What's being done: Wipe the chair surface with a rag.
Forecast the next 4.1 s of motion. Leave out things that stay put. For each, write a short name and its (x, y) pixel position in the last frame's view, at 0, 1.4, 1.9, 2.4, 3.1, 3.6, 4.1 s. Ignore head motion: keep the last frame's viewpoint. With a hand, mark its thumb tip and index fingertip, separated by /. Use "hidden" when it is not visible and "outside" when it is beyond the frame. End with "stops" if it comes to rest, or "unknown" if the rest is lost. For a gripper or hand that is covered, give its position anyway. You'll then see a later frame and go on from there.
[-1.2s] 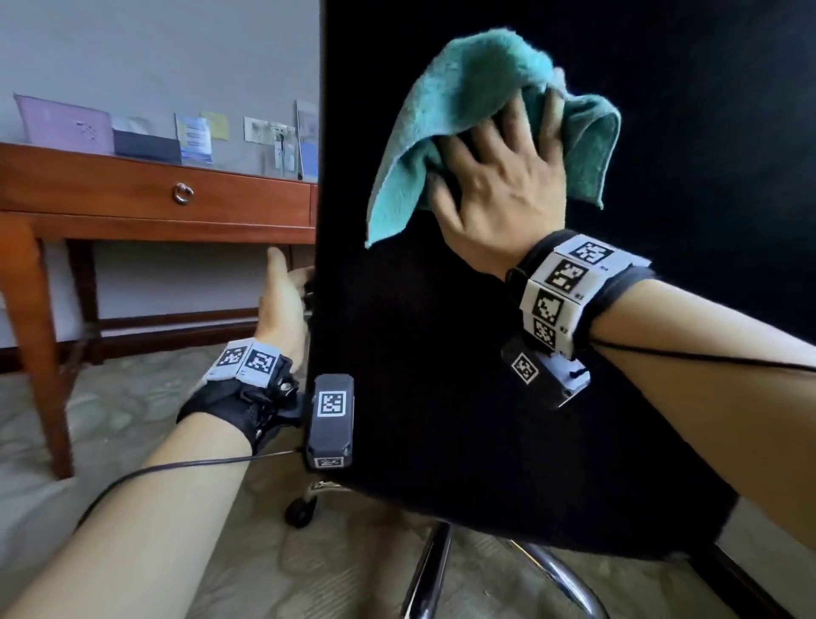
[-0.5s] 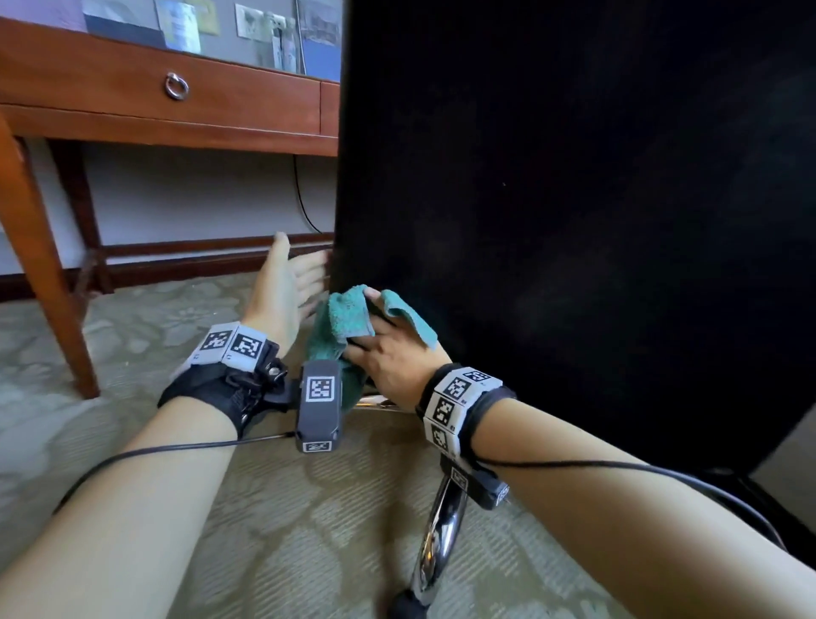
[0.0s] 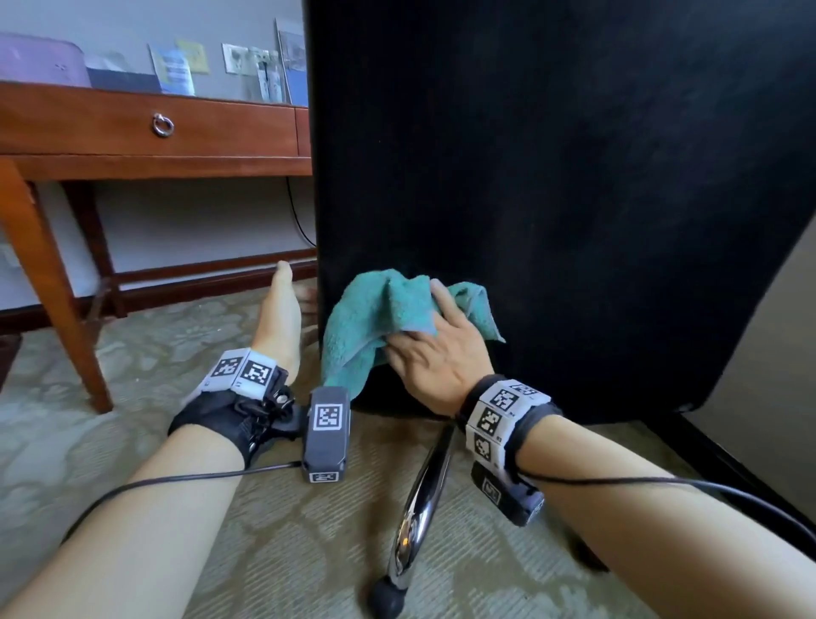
teal cleaning rag: (395, 310) hidden (711, 232) (757, 280) (633, 351) (645, 323) (602, 299)
black swivel office chair: (535, 236) (571, 261) (620, 266) (610, 254) (564, 253) (544, 255) (545, 224)
left hand: (286, 262)/(331, 294) (576, 230)/(579, 250) (563, 224)/(571, 241) (546, 251)/(555, 264) (411, 268)/(420, 277) (380, 275)/(345, 286) (398, 239)/(375, 265)

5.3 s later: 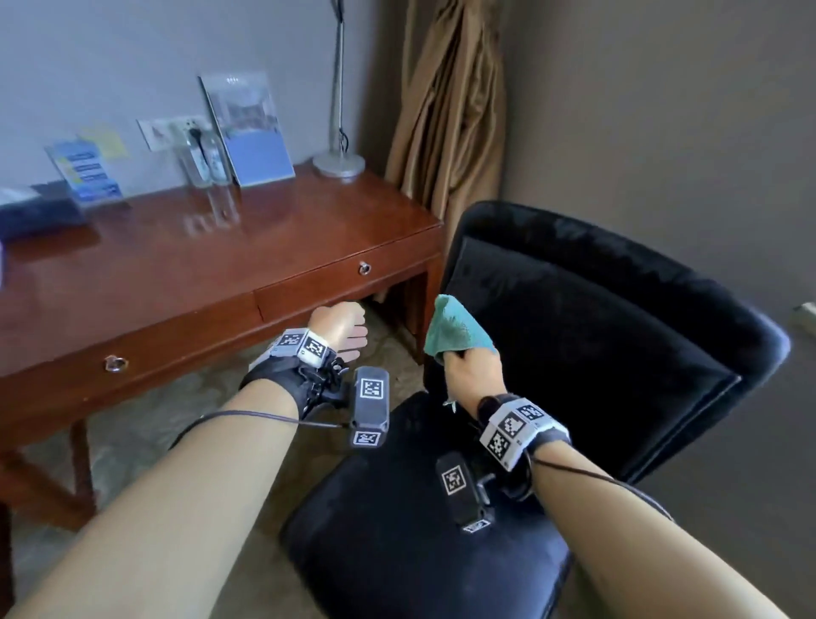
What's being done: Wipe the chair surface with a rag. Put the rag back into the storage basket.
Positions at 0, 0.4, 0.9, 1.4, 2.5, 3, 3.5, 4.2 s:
teal cleaning rag: (455, 331) (491, 204) (502, 173) (291, 80) outside outside outside outside
left hand: (364, 313)/(369, 327) (392, 186)/(399, 200) (393, 142)/(396, 152) (193, 50)/(198, 62) outside outside outside outside
right hand: (452, 348)/(448, 342) (487, 201)/(479, 207) (472, 157)/(476, 159) (264, 66)/(254, 69) outside outside outside outside

